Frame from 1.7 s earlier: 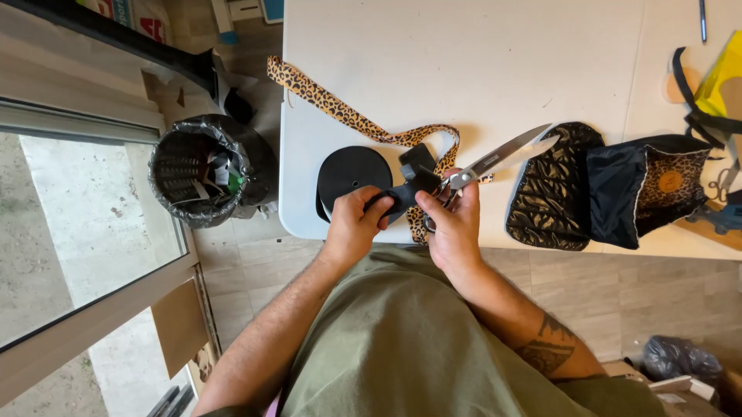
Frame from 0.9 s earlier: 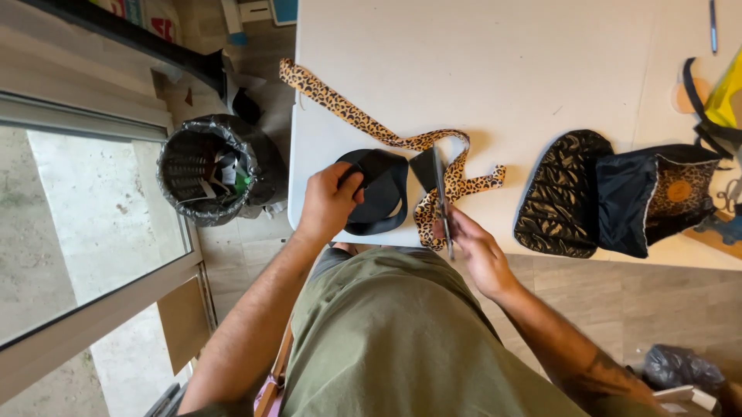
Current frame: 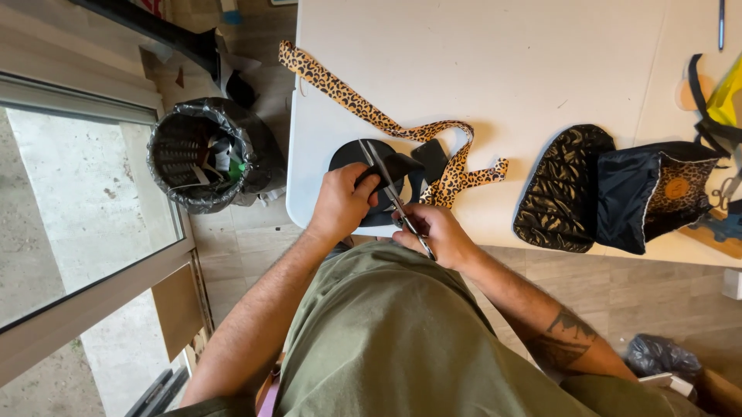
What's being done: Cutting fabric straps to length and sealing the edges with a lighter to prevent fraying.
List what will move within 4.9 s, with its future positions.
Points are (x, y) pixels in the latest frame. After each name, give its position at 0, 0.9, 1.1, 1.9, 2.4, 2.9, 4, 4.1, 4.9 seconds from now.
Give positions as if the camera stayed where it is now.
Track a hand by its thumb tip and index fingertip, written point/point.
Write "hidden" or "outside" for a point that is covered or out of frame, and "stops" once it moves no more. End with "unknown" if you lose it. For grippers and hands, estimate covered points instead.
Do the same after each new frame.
large metal scissors: (395, 199) (389, 198) (388, 201) (392, 195) (454, 168) (527, 185) (479, 161) (492, 160) (396, 228)
short black webbing pieces: hidden hidden hidden (365, 192) (412, 204) (480, 217) (441, 206) (438, 206) (410, 201)
left hand: (372, 175)/(374, 192) (369, 176)/(370, 194) (365, 176)/(366, 193) (366, 188)/(368, 200) (405, 201)/(405, 203) (430, 111)/(411, 101) (442, 214)/(442, 225) (439, 213)/(441, 225) (401, 207)/(409, 204)
right hand: (393, 237)/(395, 222) (389, 234)/(390, 221) (389, 240)/(395, 232) (389, 230)/(393, 216) (424, 200)/(438, 173) (493, 216)/(508, 189) (461, 199)/(471, 177) (458, 202)/(476, 169) (407, 226)/(408, 212)

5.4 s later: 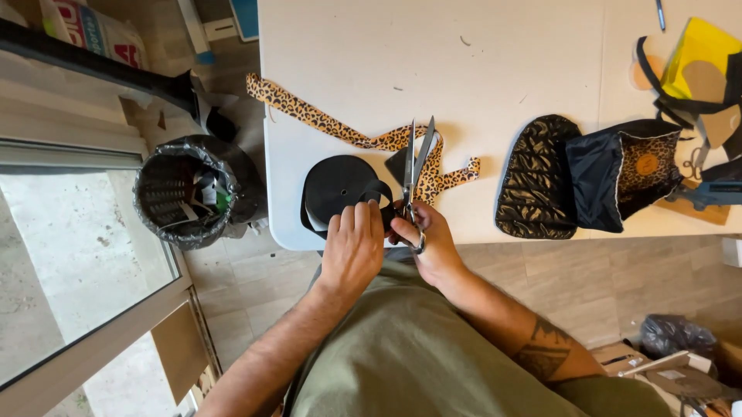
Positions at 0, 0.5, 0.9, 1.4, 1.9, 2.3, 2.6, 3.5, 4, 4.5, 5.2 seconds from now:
large metal scissors: (412, 189) (376, 188) (350, 189) (351, 190) (403, 267) (363, 256) (360, 255) (359, 252) (382, 217) (479, 142) (474, 141)
short black webbing pieces: (386, 217) (345, 232) (331, 239) (333, 258) (321, 256) (329, 253) (330, 254) (332, 254) (327, 250) (356, 240) (482, 248)
left hand: (374, 225)/(373, 201) (338, 250)/(326, 225) (326, 249)/(312, 234) (339, 258)/(343, 265) (321, 242)/(331, 260) (328, 245)/(333, 266) (329, 244)/(334, 266) (333, 246)/(340, 265) (329, 245)/(332, 265) (357, 231)/(364, 231) (480, 256)/(474, 239)
right hand: (391, 218)/(394, 209) (356, 227)/(363, 208) (334, 241)/(344, 214) (336, 244)/(345, 213) (419, 300)/(427, 289) (377, 289)/(392, 279) (374, 288)/(389, 279) (376, 277)/(381, 271) (399, 259)/(401, 240) (474, 168)/(473, 162) (502, 259)/(498, 258)

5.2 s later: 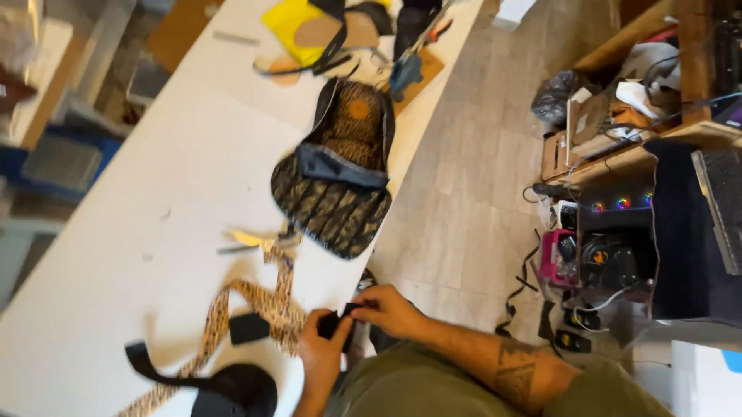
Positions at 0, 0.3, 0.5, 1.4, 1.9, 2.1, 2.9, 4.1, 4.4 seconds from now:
short black webbing pieces: (337, 320) (408, 246) (440, 201) outside outside outside outside outside outside
left hand: (348, 320)/(332, 314) (410, 258)/(400, 259) (436, 210)/(428, 212) outside outside outside outside outside outside
right hand: (350, 313)/(351, 313) (431, 232)/(430, 236) (465, 189)/(463, 193) outside outside outside outside outside outside

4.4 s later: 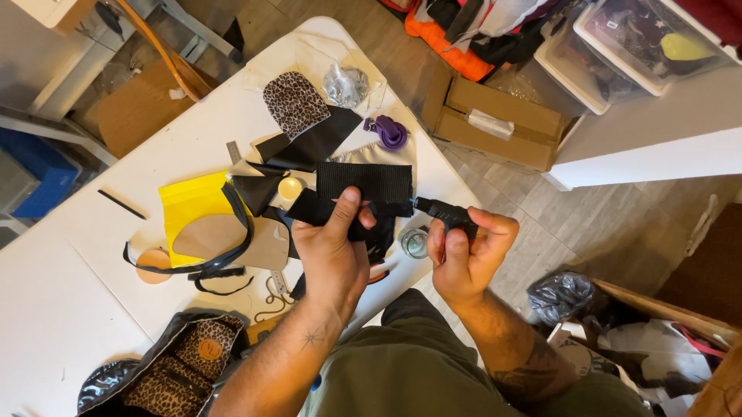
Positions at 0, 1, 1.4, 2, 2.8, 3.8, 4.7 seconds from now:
short black webbing pieces: (355, 189) (370, 224) (372, 224) (370, 227) (377, 241) (344, 215) (349, 220)
red and black torch lighter: (448, 219) (478, 205) (456, 256) (466, 256) (435, 195) (399, 284) (406, 272)
left hand: (357, 189)/(348, 202) (373, 230)/(372, 232) (373, 227)/(378, 240) (371, 234)/(377, 243) (377, 242)/(361, 230) (338, 211)/(294, 221) (345, 218)/(301, 228)
right hand: (459, 232)/(469, 216) (497, 225)/(503, 194) (476, 291)/(482, 258) (489, 284)/(495, 251) (409, 238)/(424, 166) (381, 312)/(381, 301) (387, 298)/(391, 290)

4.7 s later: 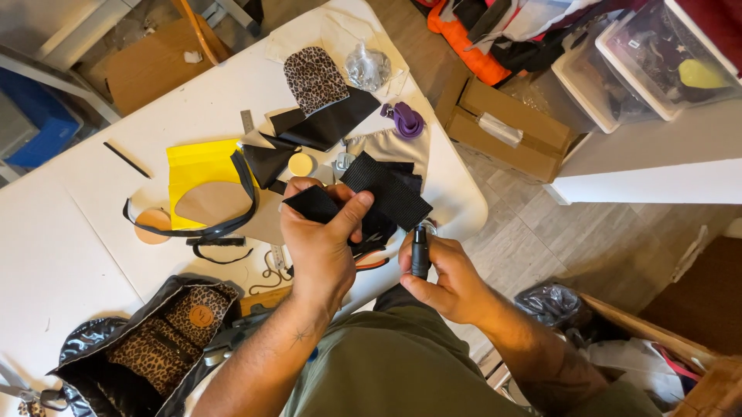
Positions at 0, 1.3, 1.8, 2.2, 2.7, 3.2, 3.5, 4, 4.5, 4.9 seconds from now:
short black webbing pieces: (371, 195) (365, 214) (396, 223) (390, 222) (398, 231) (400, 235) (400, 234) (400, 232) (411, 250) (396, 228)
red and black torch lighter: (420, 254) (476, 218) (457, 212) (453, 228) (452, 250) (454, 250) (453, 262) (472, 253) (469, 221) (483, 241)
left hand: (368, 192)/(322, 196) (344, 208)/(330, 194) (385, 226)/(377, 223) (370, 222)/(368, 221) (374, 234)/(371, 227) (378, 238)/(373, 230) (377, 236)/(372, 228) (377, 238)/(371, 230) (406, 259)/(410, 258) (394, 245)/(398, 251)
right hand: (400, 276)/(403, 269) (430, 220)/(459, 220) (414, 225)/(436, 219) (468, 234)/(432, 235) (456, 271)/(439, 273) (461, 271)/(441, 273) (463, 279)/(443, 283) (496, 273)/(454, 276) (427, 247)/(447, 236) (464, 266)/(451, 259)

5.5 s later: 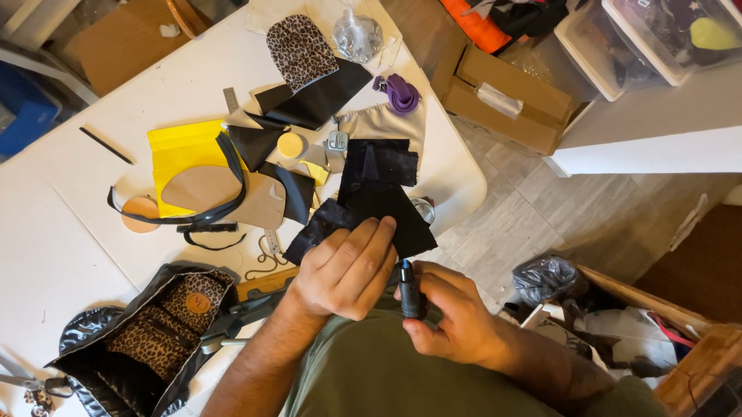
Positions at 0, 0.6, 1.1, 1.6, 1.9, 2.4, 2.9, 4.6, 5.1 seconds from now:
short black webbing pieces: (397, 220) (390, 217) (380, 212) (383, 213) (382, 215) (385, 219) (383, 228) outside outside
red and black torch lighter: (409, 291) (408, 287) (422, 272) (401, 288) (403, 288) (416, 290) (463, 273) hidden hidden
left hand: (390, 251)/(392, 248) (380, 245)/(385, 242) (369, 234)/(376, 237) (376, 242)/(379, 241) (371, 244)/(378, 243) (376, 248)/(381, 248) (373, 244)/(378, 251) outside outside
right hand: (407, 321)/(401, 299) (405, 317)/(397, 295) (417, 302)/(410, 283) (396, 318)/(391, 299) (401, 320)/(393, 300) (413, 320)/(406, 302) (457, 305)/(445, 277) outside outside

